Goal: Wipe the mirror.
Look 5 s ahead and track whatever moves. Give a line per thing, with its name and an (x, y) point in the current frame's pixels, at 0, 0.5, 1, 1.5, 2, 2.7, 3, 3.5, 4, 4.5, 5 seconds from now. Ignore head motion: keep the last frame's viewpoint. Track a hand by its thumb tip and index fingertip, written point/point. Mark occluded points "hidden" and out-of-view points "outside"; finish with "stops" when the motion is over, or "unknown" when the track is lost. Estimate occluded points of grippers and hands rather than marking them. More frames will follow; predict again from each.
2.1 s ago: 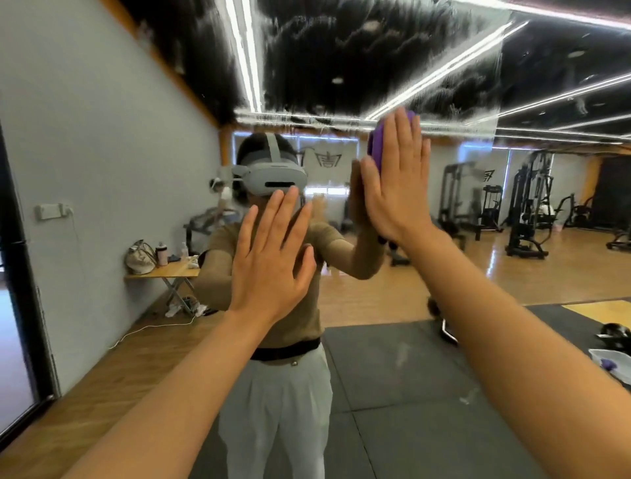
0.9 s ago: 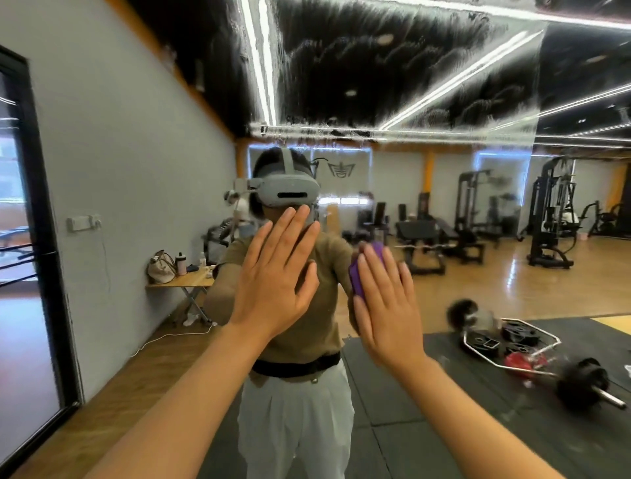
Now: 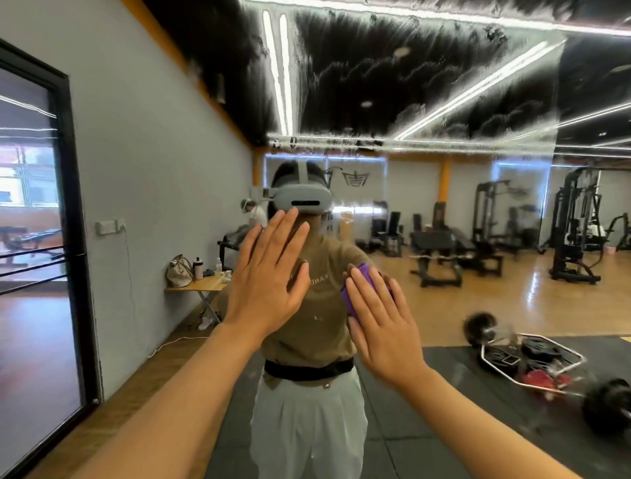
purple sponge: (361, 288) (366, 135) (322, 266) (291, 197) (269, 200) (249, 264) (228, 140) (214, 252) (180, 113) (184, 245) (188, 257)
left hand: (303, 261)/(299, 218) (281, 261)/(274, 218) (264, 264)/(257, 219) (252, 266)/(237, 221) (227, 267)/(213, 220) (193, 259)/(183, 213) (181, 261)/(178, 214) (170, 264)/(164, 220) (164, 262)/(147, 217) (155, 261)/(145, 217) (153, 259)/(143, 215)
right hand: (349, 315)/(349, 275) (356, 155)/(370, 114) (314, 290)/(313, 250) (279, 218)/(292, 174) (258, 226)/(265, 184) (238, 286)/(244, 245) (213, 163)/(228, 122) (202, 275)/(209, 233) (171, 137)/(183, 92) (179, 271)/(176, 227) (185, 282)/(184, 239)

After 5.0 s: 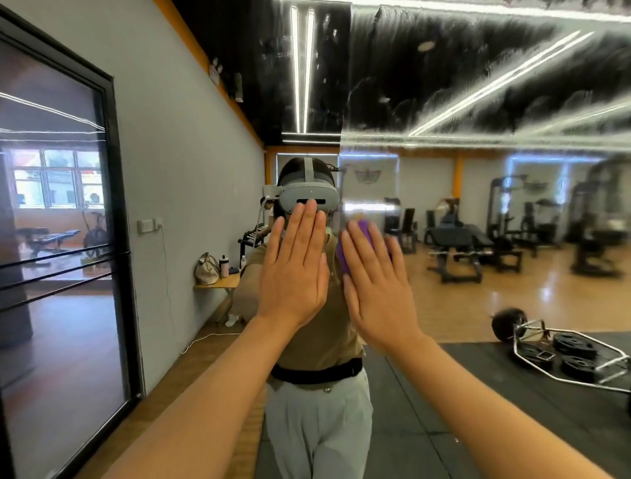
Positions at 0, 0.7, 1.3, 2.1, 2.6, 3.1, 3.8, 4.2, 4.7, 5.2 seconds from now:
purple sponge: (353, 247) (358, 216) (371, 236) (386, 223) (361, 342) (414, 202) (414, 215) (414, 311) (478, 200) (460, 290)
left hand: (321, 249)/(315, 206) (314, 265)/(306, 223) (324, 286)/(312, 242) (333, 303)/(316, 261) (326, 304)/(319, 265) (340, 301)/(327, 262) (361, 304)/(329, 262) (366, 300)/(336, 259) (402, 287)/(392, 245) (419, 284)/(406, 244)
right hand: (348, 271)/(350, 230) (351, 239)/(357, 199) (362, 255)/(377, 214) (377, 245)/(387, 204) (361, 373)/(346, 338) (407, 227)/(415, 185) (405, 239)/(411, 197) (408, 337)/(405, 297) (471, 223)/(479, 180) (460, 316)/(449, 278)

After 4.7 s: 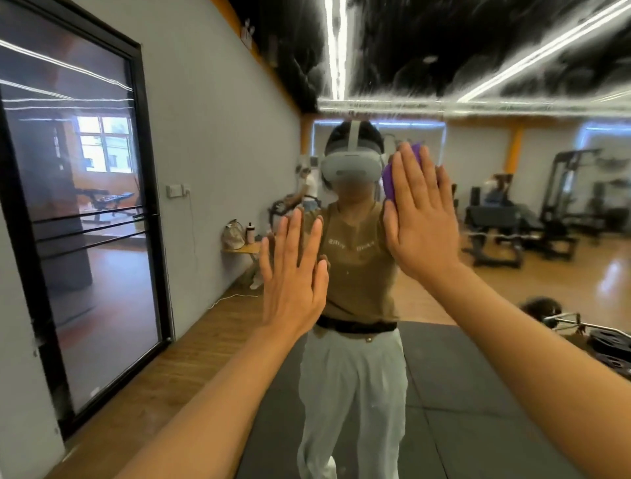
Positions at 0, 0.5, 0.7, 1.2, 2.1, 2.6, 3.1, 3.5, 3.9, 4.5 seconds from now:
purple sponge: (400, 173) (382, 264) (412, 178) (413, 289) (455, 244) (478, 314) (562, 179) (540, 305) (625, 192) outside
left hand: (319, 257)/(311, 215) (339, 255)/(328, 216) (344, 257)/(329, 216) (363, 260)/(353, 220) (384, 258)/(357, 219) (422, 259)/(391, 217) (438, 257)/(418, 218) (483, 268)/(462, 224) stops
right hand: (391, 197)/(404, 152) (379, 290)/(371, 252) (404, 204)/(411, 160) (408, 314)/(403, 276) (448, 267)/(451, 226) (467, 338)/(471, 300) (550, 201)/(570, 158) (522, 329)/(540, 286) (602, 210)/outside (608, 219)/outside

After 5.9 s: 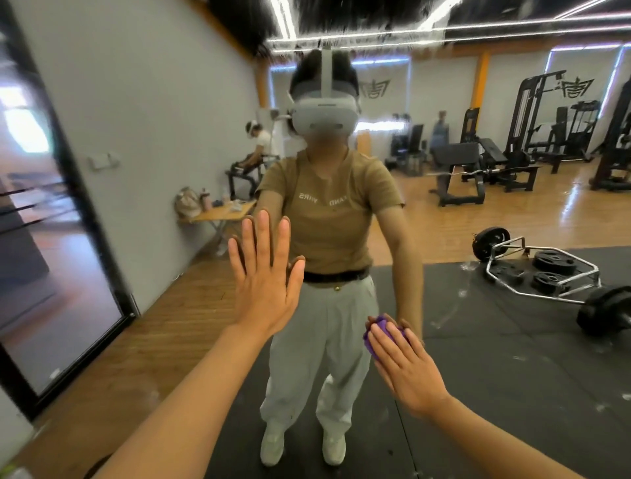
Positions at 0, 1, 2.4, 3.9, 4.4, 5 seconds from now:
purple sponge: (382, 336) (345, 239) (282, 317) (241, 339) (184, 204) (162, 271)
left hand: (300, 258)/(279, 218) (274, 290)/(260, 247) (211, 288)/(190, 247) (156, 318)/(143, 275) (131, 311)/(114, 270) (110, 312)/(93, 268)
right hand: (376, 354)/(370, 324) (339, 262)/(337, 223) (300, 338)/(263, 322) (261, 366)/(220, 353) (182, 228)/(175, 185) (173, 295)/(145, 262)

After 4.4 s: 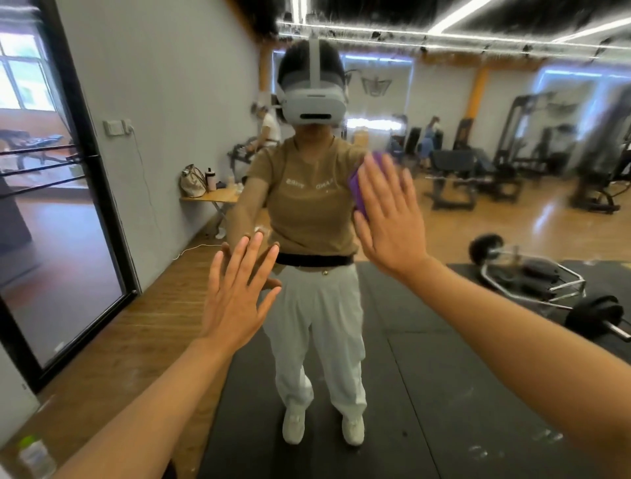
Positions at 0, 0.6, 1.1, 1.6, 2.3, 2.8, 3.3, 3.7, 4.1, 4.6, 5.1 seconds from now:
purple sponge: (368, 183) (319, 245) (296, 309) (304, 173) (275, 167) (260, 317) (232, 151) (234, 277) (236, 192) (254, 297) (255, 306)
left hand: (275, 281)/(268, 240) (259, 281)/(252, 236) (243, 274)/(237, 234) (235, 276)/(223, 236) (222, 279)/(204, 233) (195, 275)/(181, 231) (187, 267)/(176, 225) (193, 261)/(177, 218) (195, 264)/(180, 222) (208, 279)/(195, 243) (210, 285)/(205, 250)
right hand: (357, 205)/(365, 163) (322, 269)/(308, 235) (304, 339)/(279, 316) (298, 196)/(307, 152) (271, 190)/(264, 148) (285, 341)/(249, 323) (234, 169)/(222, 124) (246, 303)/(216, 280) (239, 215)/(226, 176) (253, 315)/(241, 286) (250, 324)/(245, 294)

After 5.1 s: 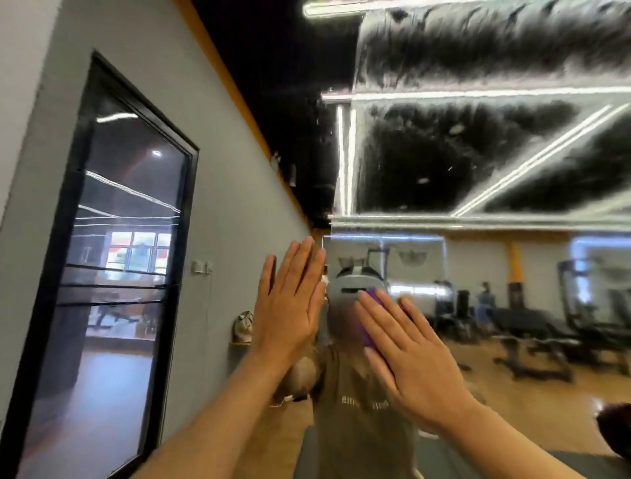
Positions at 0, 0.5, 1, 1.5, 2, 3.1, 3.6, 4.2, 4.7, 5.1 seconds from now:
purple sponge: (373, 315) (367, 335) (361, 288) (355, 313) (368, 380) (406, 357) (419, 331) (468, 215) (449, 247) (448, 354)
left hand: (323, 280)/(318, 247) (332, 306)/(333, 263) (331, 304)/(330, 262) (326, 303)/(327, 262) (325, 302)/(327, 262) (370, 321)/(349, 272) (392, 329)/(368, 278) (395, 334)/(374, 290) (396, 338)/(378, 292) (410, 342)/(389, 296)
right hand: (366, 343)/(359, 300) (365, 363)/(355, 319) (357, 317)/(351, 273) (359, 335)/(342, 293) (366, 412)/(354, 362) (410, 386)/(394, 338) (422, 363)/(407, 315) (470, 237)/(458, 192) (454, 276)/(428, 231) (456, 395)/(430, 348)

